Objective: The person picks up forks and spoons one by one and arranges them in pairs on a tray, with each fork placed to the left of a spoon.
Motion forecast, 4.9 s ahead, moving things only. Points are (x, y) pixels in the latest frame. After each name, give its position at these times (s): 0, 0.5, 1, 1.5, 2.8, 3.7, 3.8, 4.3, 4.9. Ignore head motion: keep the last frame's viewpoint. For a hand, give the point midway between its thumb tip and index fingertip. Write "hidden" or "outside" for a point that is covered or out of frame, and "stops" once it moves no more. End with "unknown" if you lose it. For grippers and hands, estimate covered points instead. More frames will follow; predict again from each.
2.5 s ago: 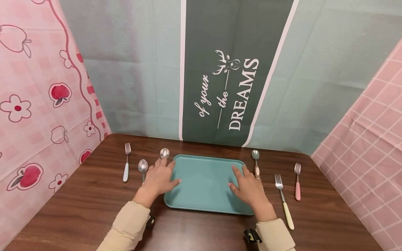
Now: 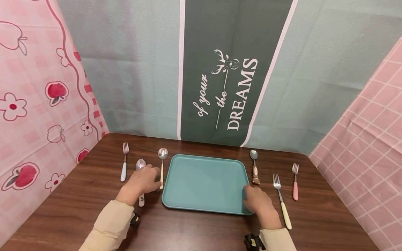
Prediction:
left hand: (162, 181) (158, 181) (151, 179) (143, 180) (125, 178) unknown
right hand: (251, 197) (253, 199) (257, 200) (257, 202) (260, 201) (259, 206) stops

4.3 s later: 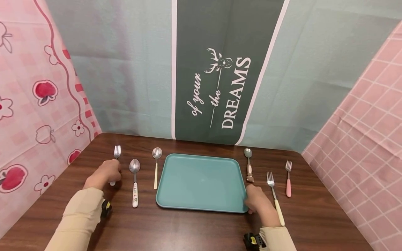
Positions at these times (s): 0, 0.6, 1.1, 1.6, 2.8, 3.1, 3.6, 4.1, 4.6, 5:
fork with light blue handle: (116, 165) (116, 164) (117, 161) (118, 162) (131, 164) (136, 164) (141, 166) (148, 167) (154, 168) (159, 168)
left hand: (117, 178) (115, 178) (116, 176) (117, 177) (132, 180) (138, 181) (143, 183) (150, 184) (154, 185) (160, 183)

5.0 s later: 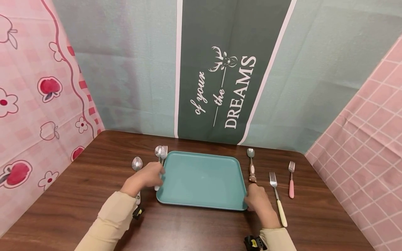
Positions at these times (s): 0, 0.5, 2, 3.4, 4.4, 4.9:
fork with light blue handle: (161, 167) (166, 169) (170, 173) stops
left hand: (162, 181) (168, 183) (171, 189) (169, 184) (159, 187) (149, 190)

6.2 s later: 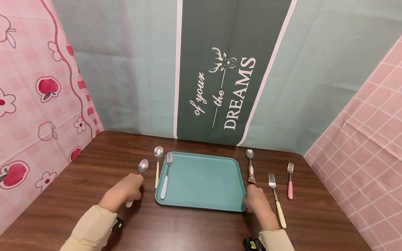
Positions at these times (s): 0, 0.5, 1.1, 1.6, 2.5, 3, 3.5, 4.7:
spoon with white patterned handle: (136, 183) (137, 182) (136, 178) (139, 176) (150, 173) (160, 172) (165, 172) (176, 175)
left hand: (138, 195) (137, 193) (137, 191) (140, 190) (153, 187) (160, 185) (168, 183) (178, 187)

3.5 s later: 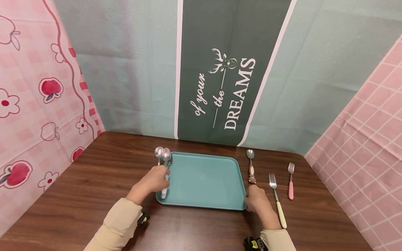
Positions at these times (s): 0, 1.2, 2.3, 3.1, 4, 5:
spoon with white patterned handle: (165, 172) (176, 175) stops
left hand: (169, 183) (178, 187) (182, 188) (181, 188) (184, 185) (167, 183)

